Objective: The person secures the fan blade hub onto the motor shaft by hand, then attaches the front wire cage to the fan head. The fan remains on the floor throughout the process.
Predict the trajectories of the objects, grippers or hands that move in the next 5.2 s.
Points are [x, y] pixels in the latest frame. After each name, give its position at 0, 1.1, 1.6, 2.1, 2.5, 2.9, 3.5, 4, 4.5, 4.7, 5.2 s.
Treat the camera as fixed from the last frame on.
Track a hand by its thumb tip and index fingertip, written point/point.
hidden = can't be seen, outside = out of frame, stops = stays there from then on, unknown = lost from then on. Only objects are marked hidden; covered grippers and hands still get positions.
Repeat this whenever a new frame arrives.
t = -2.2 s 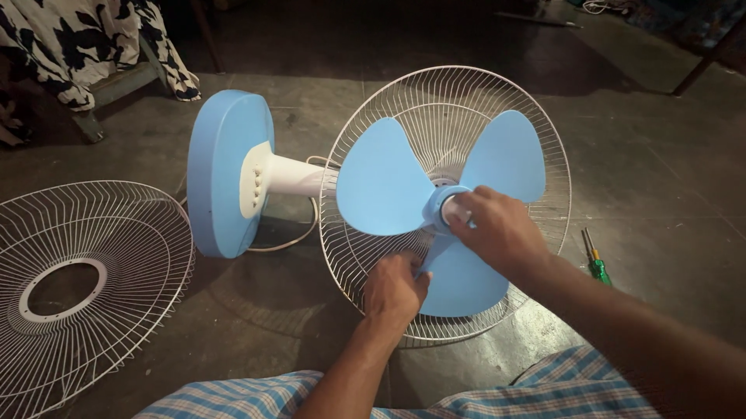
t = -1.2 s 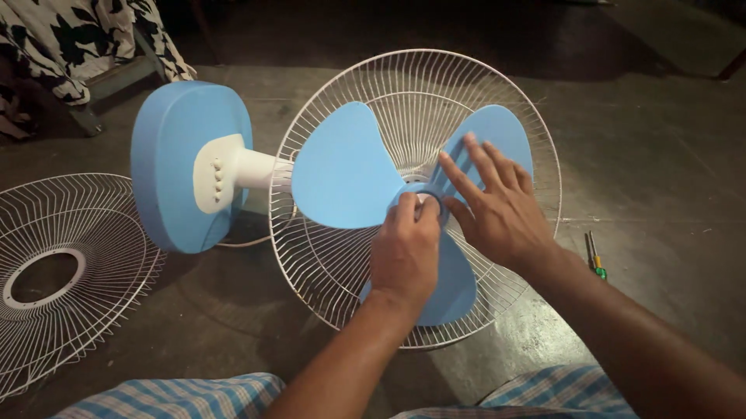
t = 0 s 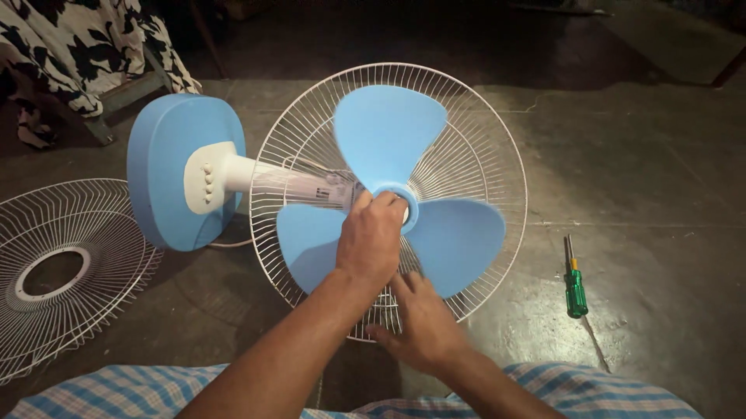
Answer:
right hand: [375, 333]/[385, 267] [396, 281]/[413, 223] [406, 289]/[437, 215] [391, 282]/[407, 228] [410, 288]/[442, 203] [357, 336]/[379, 266] [396, 311]/[426, 227] [401, 281]/[422, 214] [409, 299]/[430, 218] [378, 335]/[406, 249] [410, 268]/[423, 188]

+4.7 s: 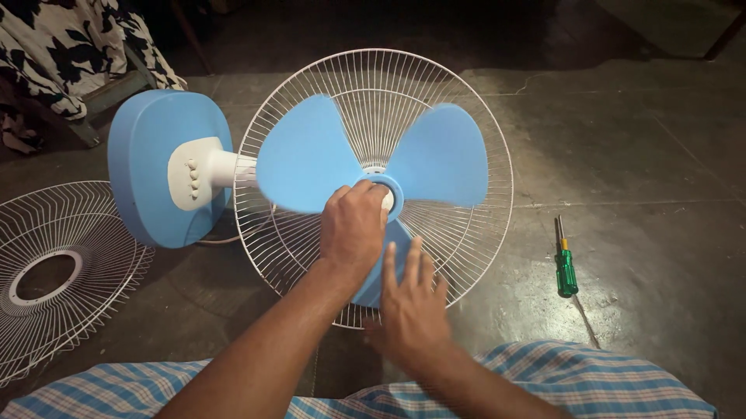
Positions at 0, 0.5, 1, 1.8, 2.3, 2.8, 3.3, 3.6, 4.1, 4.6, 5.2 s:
right hand: [368, 329]/[393, 242] [397, 260]/[406, 180] [378, 328]/[393, 241] [409, 292]/[422, 206] [374, 289]/[387, 232] [403, 278]/[437, 197] [385, 279]/[413, 213] [409, 262]/[436, 171] [355, 329]/[380, 253] [403, 272]/[436, 187] [396, 260]/[420, 174]

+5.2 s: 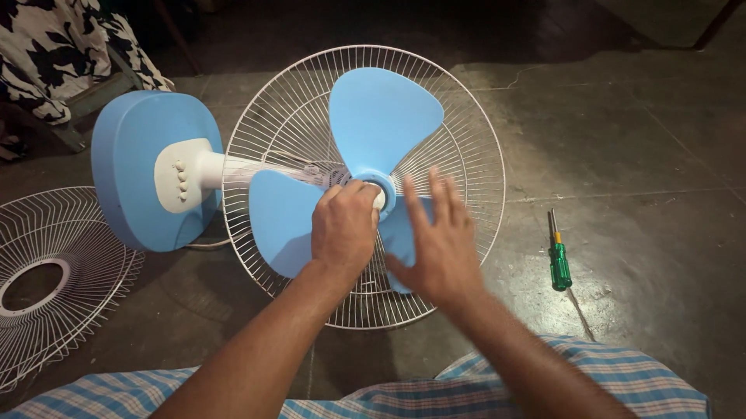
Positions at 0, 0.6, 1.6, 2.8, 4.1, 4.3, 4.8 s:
right hand: [391, 259]/[413, 173] [356, 317]/[378, 237] [400, 258]/[422, 176] [365, 329]/[399, 242] [409, 272]/[427, 181] [387, 311]/[411, 225] [379, 273]/[399, 196]

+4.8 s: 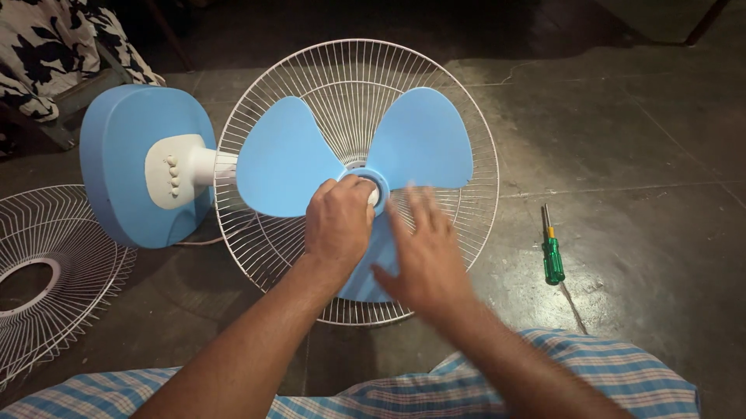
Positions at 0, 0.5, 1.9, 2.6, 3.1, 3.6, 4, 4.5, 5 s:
right hand: [372, 271]/[391, 193] [367, 344]/[393, 242] [387, 243]/[397, 179] [347, 373]/[367, 279] [398, 187]/[390, 141] [398, 178]/[390, 137] [407, 245]/[411, 235] [395, 205]/[407, 175] [391, 246]/[397, 255]

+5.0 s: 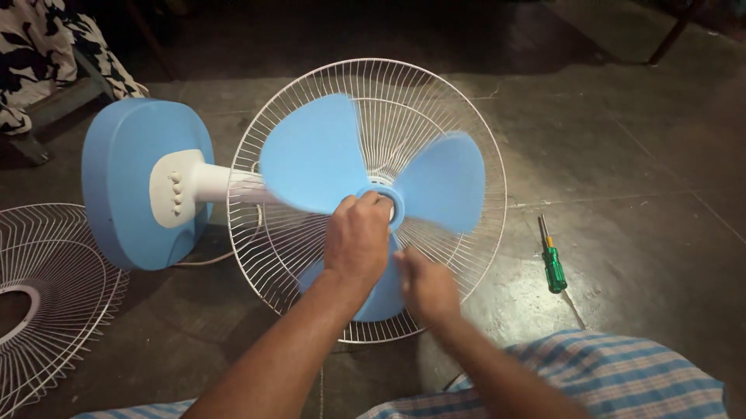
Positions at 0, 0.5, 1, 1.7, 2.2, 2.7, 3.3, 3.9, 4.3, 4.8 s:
right hand: [399, 259]/[404, 267] [419, 222]/[430, 221] [411, 221]/[420, 209] [415, 181]/[426, 148] [376, 264]/[380, 263] [404, 188]/[418, 150] [357, 277]/[361, 277] [389, 190]/[392, 150] [380, 268]/[386, 270] [406, 181]/[411, 158]

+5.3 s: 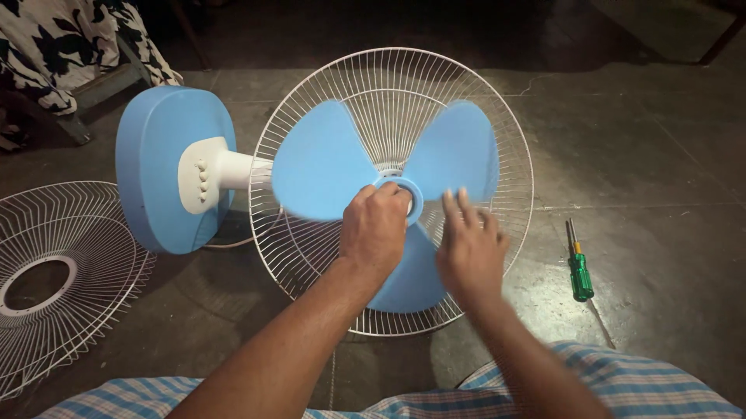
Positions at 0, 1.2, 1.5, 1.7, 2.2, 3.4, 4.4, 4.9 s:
right hand: [449, 236]/[449, 195] [364, 264]/[372, 243] [431, 195]/[442, 168] [421, 187]/[421, 160] [380, 266]/[386, 269] [435, 222]/[442, 211] [404, 253]/[411, 246] [428, 172]/[422, 131]

